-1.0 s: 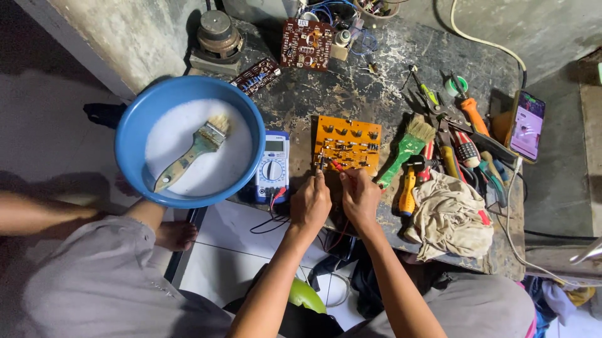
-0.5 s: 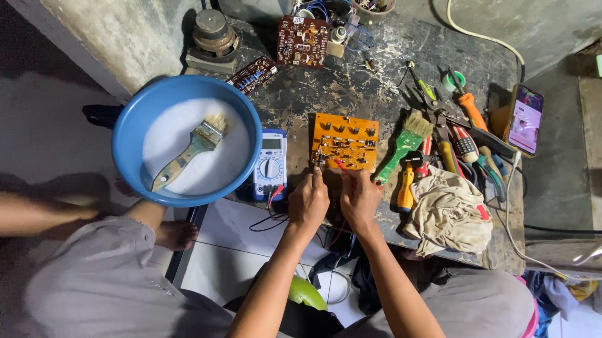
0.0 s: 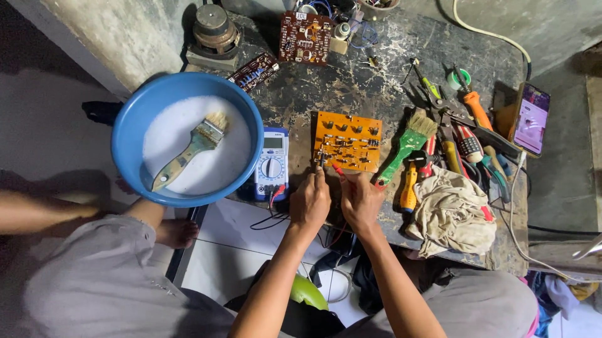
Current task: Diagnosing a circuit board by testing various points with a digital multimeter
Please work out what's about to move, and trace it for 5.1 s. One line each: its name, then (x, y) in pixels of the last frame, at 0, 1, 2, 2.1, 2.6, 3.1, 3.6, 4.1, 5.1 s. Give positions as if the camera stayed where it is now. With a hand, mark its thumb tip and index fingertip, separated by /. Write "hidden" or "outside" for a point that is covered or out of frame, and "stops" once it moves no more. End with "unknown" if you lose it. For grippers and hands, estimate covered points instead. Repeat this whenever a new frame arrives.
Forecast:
red multimeter probe: (340, 171) (347, 160) (347, 162) (347, 162) (347, 162) (344, 159) (345, 160) (354, 158) (352, 154)
black multimeter probe: (319, 165) (322, 164) (321, 165) (322, 165) (323, 165) (324, 163) (325, 163) (323, 161) (321, 147)
right hand: (342, 177)/(347, 179) (352, 162)/(360, 165) (354, 163)/(356, 163) (354, 163)/(357, 164) (352, 165)/(357, 164) (349, 163)/(354, 163) (348, 164)/(351, 166) (356, 162)/(358, 160) (353, 162)/(357, 158)

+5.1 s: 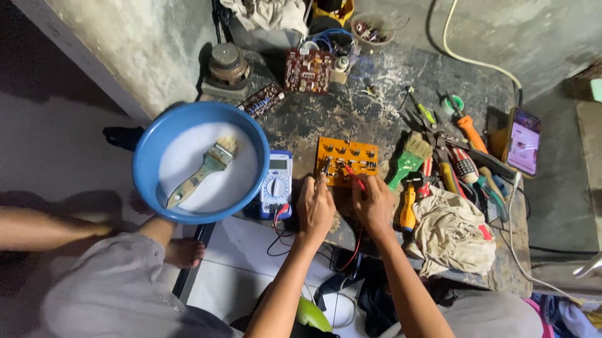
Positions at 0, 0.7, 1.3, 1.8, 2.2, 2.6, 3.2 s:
red multimeter probe: (354, 176) (357, 176) (367, 169) (366, 167) (366, 168) (365, 168) (365, 178)
right hand: (355, 183)/(358, 179) (360, 182)/(361, 178) (369, 180)/(360, 176) (365, 180)/(359, 174) (364, 180)/(359, 176) (364, 179)/(359, 175) (381, 195)/(383, 180)

